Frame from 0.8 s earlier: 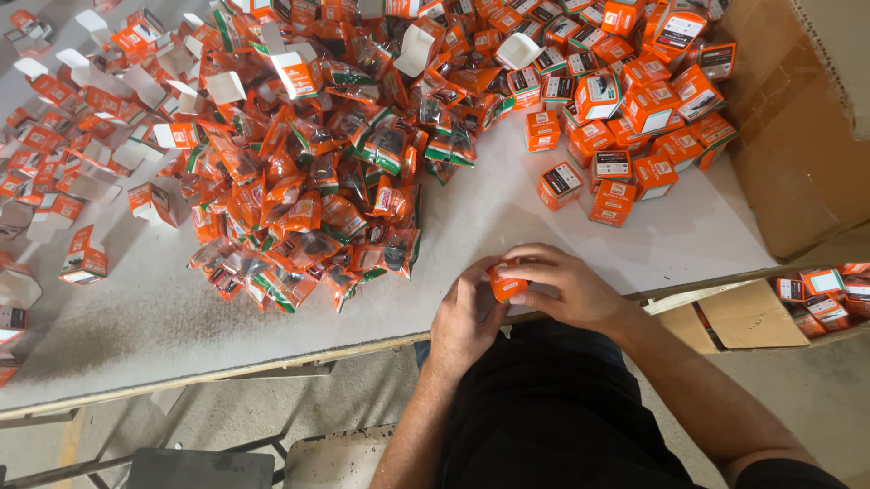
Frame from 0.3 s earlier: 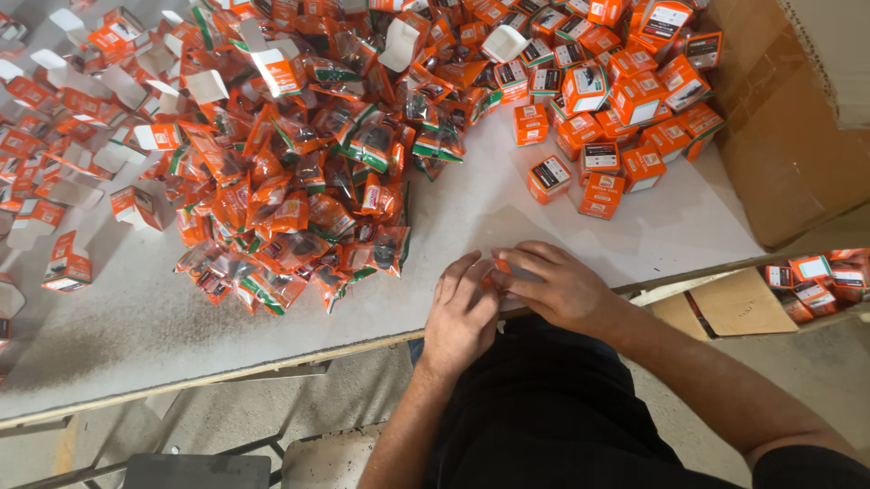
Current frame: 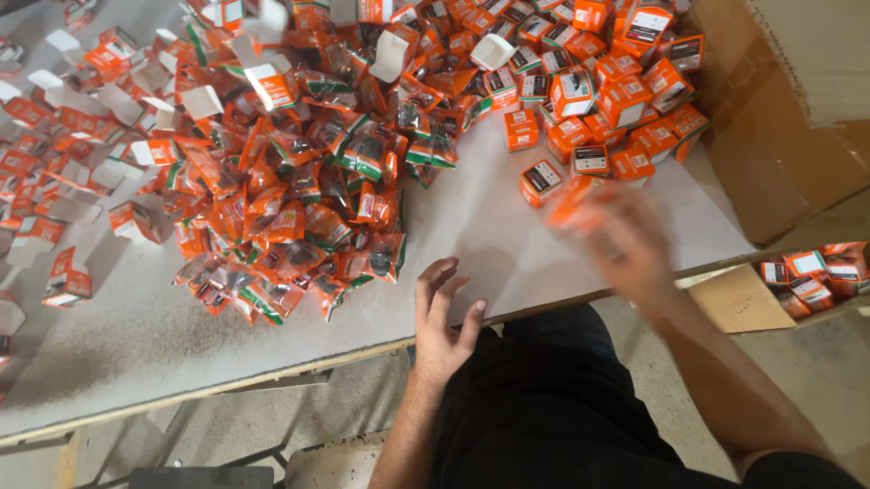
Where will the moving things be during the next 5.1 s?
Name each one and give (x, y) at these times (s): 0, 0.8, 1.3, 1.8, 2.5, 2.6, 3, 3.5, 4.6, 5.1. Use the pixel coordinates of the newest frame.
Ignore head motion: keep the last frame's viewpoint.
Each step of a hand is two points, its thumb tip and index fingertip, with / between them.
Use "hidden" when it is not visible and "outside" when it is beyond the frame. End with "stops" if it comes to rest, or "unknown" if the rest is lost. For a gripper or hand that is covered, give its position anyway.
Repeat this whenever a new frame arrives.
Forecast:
small orange carton: (574, 206) (640, 123) stops
small orange carton: (272, 86) (272, 86) (274, 63) (489, 284) (484, 265) (484, 266) (478, 267) (485, 268) (483, 260) (486, 277)
orange and green plastic packet: (382, 255) (373, 252) (453, 283) (513, 263) (531, 253) (536, 251) (515, 261) (487, 275) hidden hidden
left hand: (480, 302)/(468, 277) (336, 188)/(331, 181) (301, 66)/(268, 50) (474, 310)/(471, 285) (491, 287)/(468, 256) (491, 286)/(467, 253) (490, 292)/(474, 253) (497, 287)/(484, 257) (488, 299)/(492, 272) (481, 297)/(467, 282)
right hand: (582, 229)/(587, 208) (418, 288)/(387, 258) (461, 304)/(449, 283) (496, 269)/(501, 254) (522, 267)/(528, 222) (531, 266)/(538, 219) (482, 288)/(482, 259) (504, 280)/(494, 268) (501, 279)/(489, 262) (492, 294)/(482, 269)

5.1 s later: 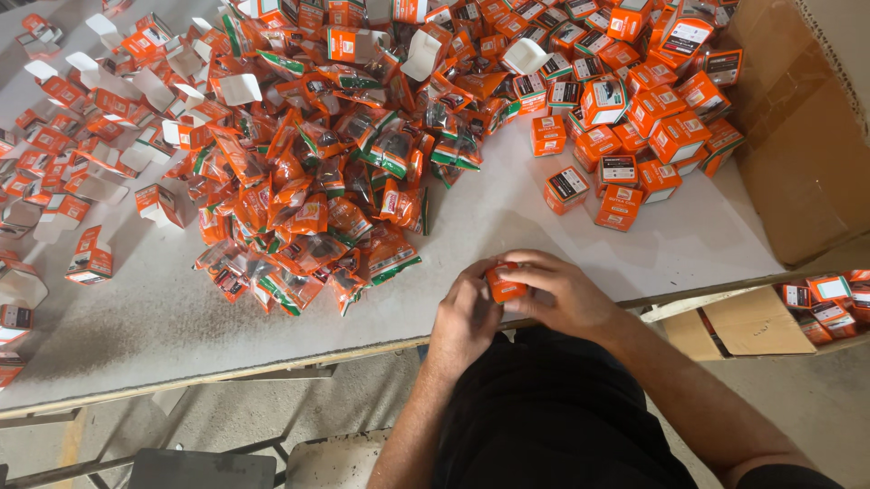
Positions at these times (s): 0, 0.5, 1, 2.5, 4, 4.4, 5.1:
small orange carton: (506, 283) (504, 289) (503, 281) (729, 127) stops
small orange carton: (426, 53) (426, 53) (426, 53) (440, 27) (505, 267) (497, 267) (510, 278)
orange and green plastic packet: (389, 255) (389, 255) (389, 255) (511, 257) (549, 266) (505, 265) (516, 278)
left hand: (499, 302)/(486, 286) (507, 306)/(499, 277) (503, 307)/(504, 288) (434, 50)/(426, 51) (514, 290)/(492, 257) (511, 300)/(494, 254) (518, 300)/(500, 264)
right hand: (510, 300)/(502, 274) (511, 292)/(508, 278) (515, 306)/(509, 291) (517, 269)/(505, 249) (542, 296)/(541, 256) (541, 307)/(508, 278) (532, 305)/(514, 273)

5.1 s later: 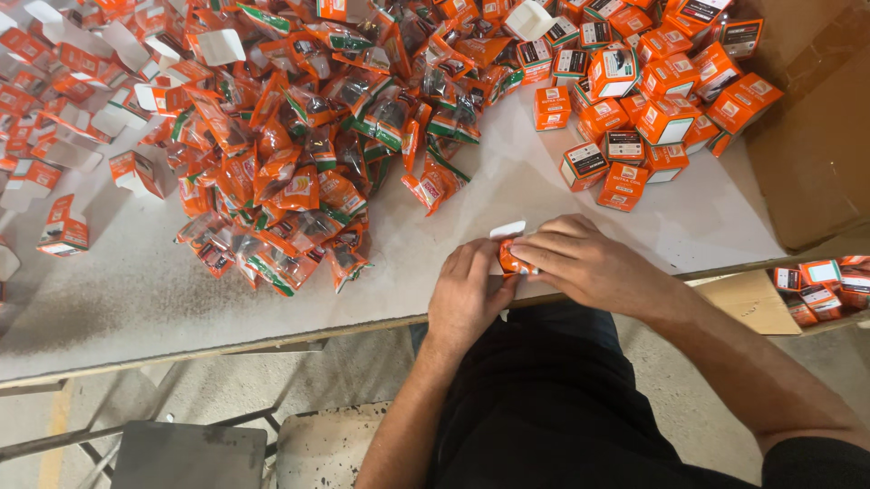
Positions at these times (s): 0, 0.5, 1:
left hand: (515, 279)/(498, 242) (511, 282)/(496, 246) (511, 281)/(515, 254)
right hand: (530, 285)/(512, 252) (515, 274)/(510, 251) (520, 271)/(535, 229)

